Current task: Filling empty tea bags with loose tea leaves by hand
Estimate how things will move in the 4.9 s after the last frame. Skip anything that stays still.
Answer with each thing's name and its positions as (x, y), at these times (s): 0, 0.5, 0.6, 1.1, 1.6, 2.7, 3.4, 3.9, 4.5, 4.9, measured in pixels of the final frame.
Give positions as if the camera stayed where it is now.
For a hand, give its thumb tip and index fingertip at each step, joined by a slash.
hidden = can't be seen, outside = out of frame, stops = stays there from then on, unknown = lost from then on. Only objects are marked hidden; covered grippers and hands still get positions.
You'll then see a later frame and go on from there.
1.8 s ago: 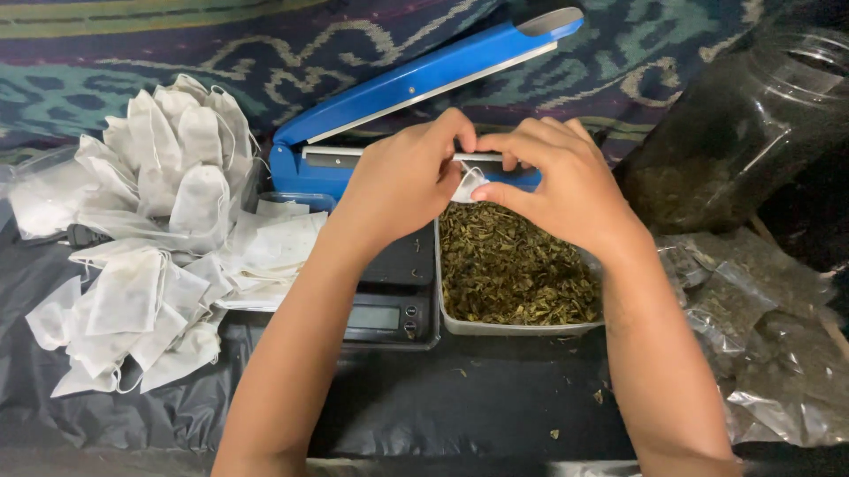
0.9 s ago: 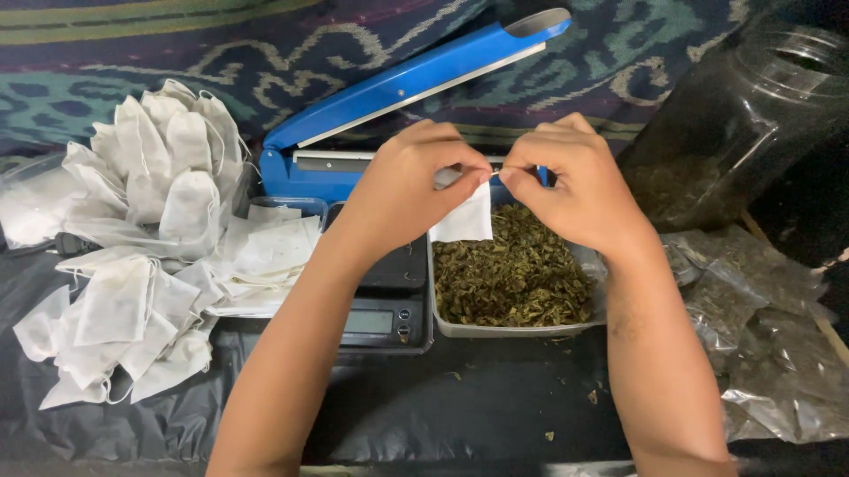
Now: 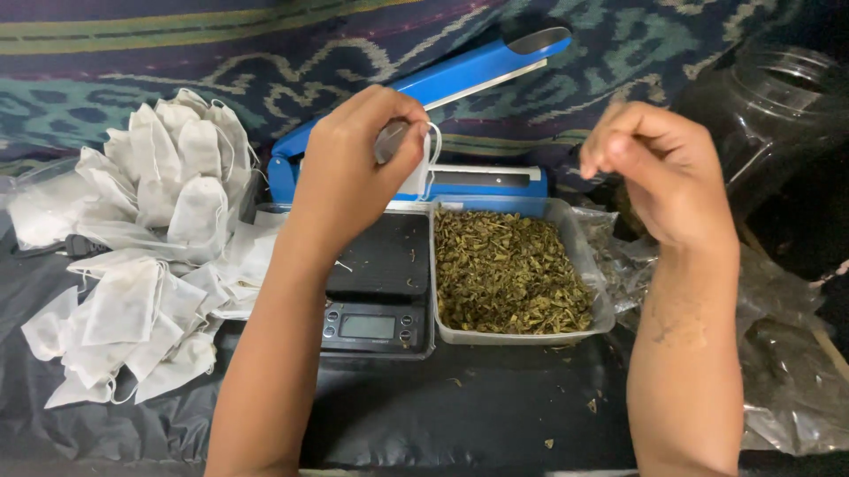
white drawstring tea bag: (409, 162) (465, 200) (462, 204) (290, 119) (77, 153) (112, 131) (117, 149) stops
white drawstring tea bag: (261, 252) (261, 252) (261, 252) (261, 252) (261, 252) (261, 252) (287, 254) (274, 238) (436, 190) (500, 224)
left hand: (413, 128)/(419, 131) (493, 194)/(486, 194) (497, 205)/(496, 207) (272, 108)/(291, 98) (39, 144)/(52, 141) (118, 165)/(133, 143) (293, 255)/(290, 239) (267, 201)/(249, 195) (389, 165)/(403, 149) (436, 178)/(456, 157)
right hand: (603, 138)/(600, 164) (493, 200)/(535, 223) (499, 213)/(553, 224) (480, 225)/(458, 228) (500, 251)/(467, 205) (498, 246)/(467, 205) (497, 253)/(465, 217) (499, 241)/(470, 208) (469, 205)/(466, 192) (514, 199)/(520, 145)

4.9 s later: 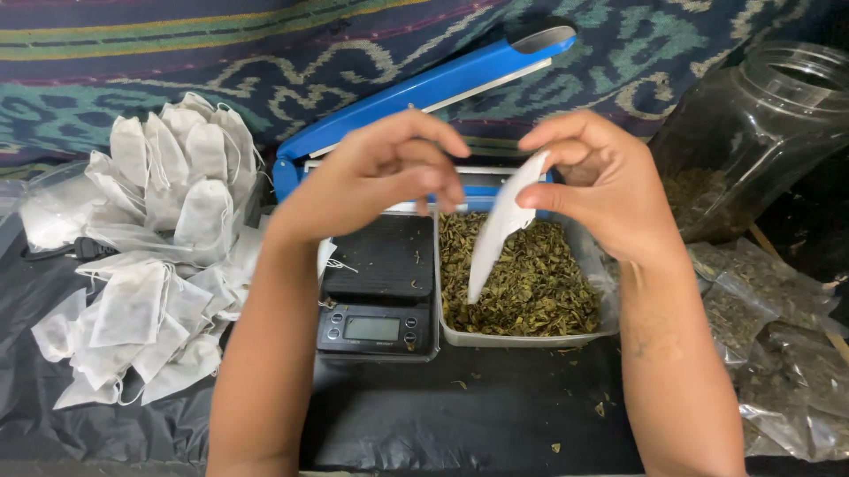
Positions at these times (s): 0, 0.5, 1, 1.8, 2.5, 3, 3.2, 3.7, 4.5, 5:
white drawstring tea bag: (505, 223) (504, 251) (497, 238) (526, 260) (503, 248) (506, 211) (504, 207) (495, 196) (479, 203) (480, 202)
left hand: (442, 178)/(462, 157) (520, 191)/(534, 184) (509, 184)/(514, 181) (499, 215)/(495, 229) (497, 225)/(511, 215) (530, 254)/(528, 160) (521, 234)/(523, 183) (498, 214)/(497, 181) (484, 220)/(480, 191) (486, 221)/(480, 189)
right hand: (520, 198)/(526, 145) (517, 197)/(516, 175) (514, 183)/(517, 164) (526, 221)/(529, 211) (514, 241)/(522, 218) (523, 213)/(531, 196) (518, 213)/(519, 195) (538, 187)/(550, 179) (509, 259)/(503, 225) (497, 252)/(501, 269)

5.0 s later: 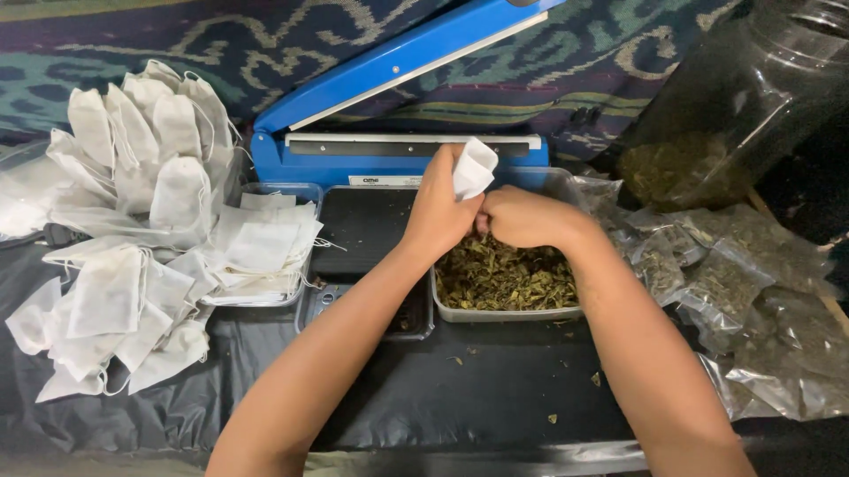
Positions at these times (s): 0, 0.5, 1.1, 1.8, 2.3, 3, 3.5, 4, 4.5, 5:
left hand: (480, 192)/(473, 157) (474, 185)/(463, 154) (477, 186)/(467, 156) (470, 185)/(465, 151) (468, 181)/(458, 155) (474, 195)/(480, 171) (478, 203)/(479, 174) (484, 203)/(463, 149) (482, 200)/(468, 156) (482, 201)/(470, 156)
right hand: (492, 224)/(496, 241) (486, 294)/(485, 249) (468, 271)/(499, 256) (467, 256)/(490, 244) (486, 201)/(471, 186) (499, 165)/(486, 154) (517, 167)/(497, 157) (512, 172)/(504, 166) (504, 178)/(491, 181) (514, 158)/(502, 156)

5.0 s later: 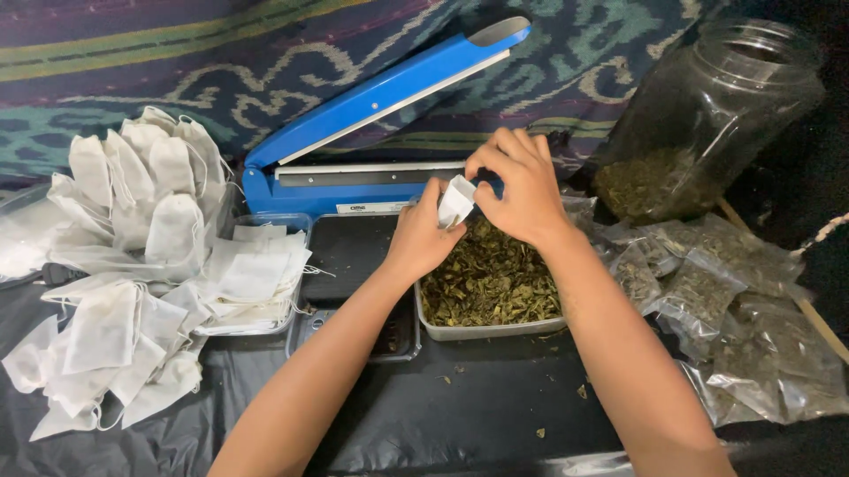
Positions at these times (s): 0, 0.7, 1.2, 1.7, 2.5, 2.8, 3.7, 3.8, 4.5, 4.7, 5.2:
white drawstring tea bag: (456, 201) (454, 199) (454, 200) (439, 187) (461, 208) (469, 214) (468, 207) (465, 205) (499, 241) (477, 237) (469, 205)
left hand: (461, 223)/(448, 182) (464, 222)/(451, 192) (462, 221)/(449, 192) (449, 206)/(427, 178) (458, 223)/(451, 188) (461, 232)/(463, 196) (473, 226)/(463, 195) (475, 225)/(464, 195) (454, 246)/(481, 184) (453, 223)/(474, 178) (508, 233)/(478, 153)
right hand: (486, 182)/(473, 182) (478, 174)/(469, 181) (494, 180)/(473, 187) (459, 292)/(463, 261) (493, 195)/(495, 181) (490, 215)/(497, 197) (499, 181)/(490, 184) (500, 182)/(496, 194) (492, 219)/(508, 222) (492, 216)/(502, 222) (482, 214)/(483, 220)

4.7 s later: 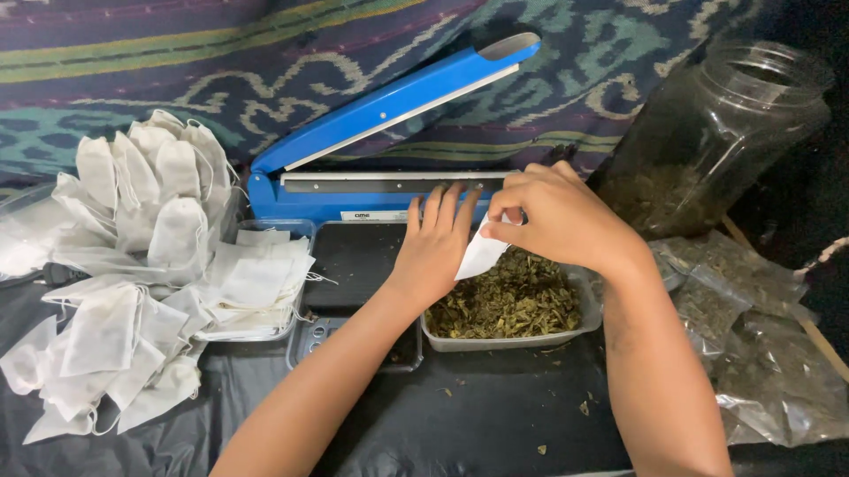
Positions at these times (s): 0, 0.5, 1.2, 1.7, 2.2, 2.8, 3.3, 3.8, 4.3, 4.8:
white drawstring tea bag: (480, 252) (473, 219) (466, 208) (468, 207) (473, 207) (488, 228) (482, 224) (456, 205) (461, 207) (472, 216)
left hand: (455, 236)/(478, 192) (511, 249)/(483, 168) (494, 220)/(475, 195) (493, 226)/(468, 182) (486, 228)/(472, 185) (498, 252)/(499, 210) (494, 248)/(482, 216) (470, 224)/(459, 198) (469, 228)/(464, 202) (486, 231)/(475, 215)
right hand: (495, 232)/(505, 237) (486, 230)/(486, 236) (484, 313)/(482, 281) (495, 313)/(497, 277) (517, 243)/(510, 238) (520, 217)/(506, 205) (504, 211)/(483, 193) (475, 329)/(476, 296) (484, 293)/(487, 273) (508, 244)/(509, 246)

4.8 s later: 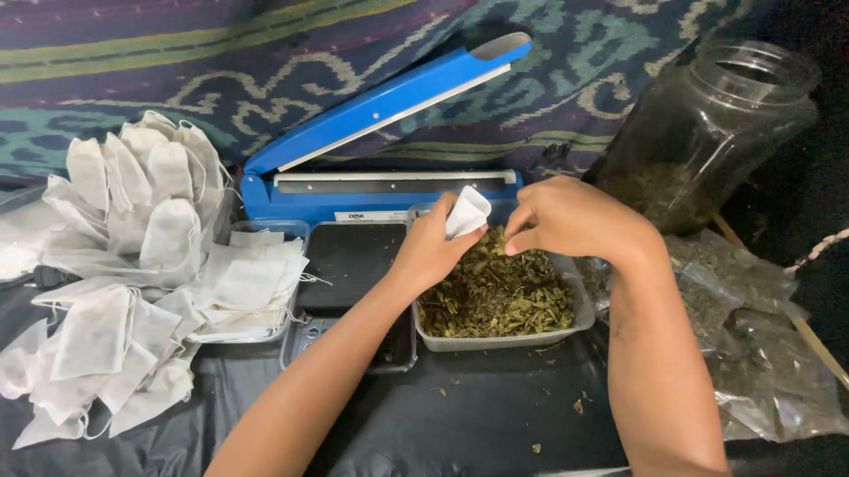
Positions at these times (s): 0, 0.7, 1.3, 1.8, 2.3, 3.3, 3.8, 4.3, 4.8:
white drawstring tea bag: (466, 213) (480, 234) (459, 207) (474, 231) (468, 231) (466, 217) (465, 214) (470, 228) (467, 229)
left hand: (480, 229)/(469, 213) (483, 253)/(483, 223) (484, 226)/(457, 203) (483, 215)/(478, 227) (494, 261)/(489, 198) (475, 239)/(470, 223) (476, 235)/(471, 225) (481, 253)/(479, 236) (484, 247)/(482, 233)
right hand: (501, 242)/(503, 243) (494, 225)/(495, 228) (468, 222)/(476, 220) (487, 230)/(504, 230) (484, 221)/(472, 243) (462, 314)/(467, 286) (496, 259)/(508, 250) (489, 220)/(489, 205) (488, 228)/(487, 209)

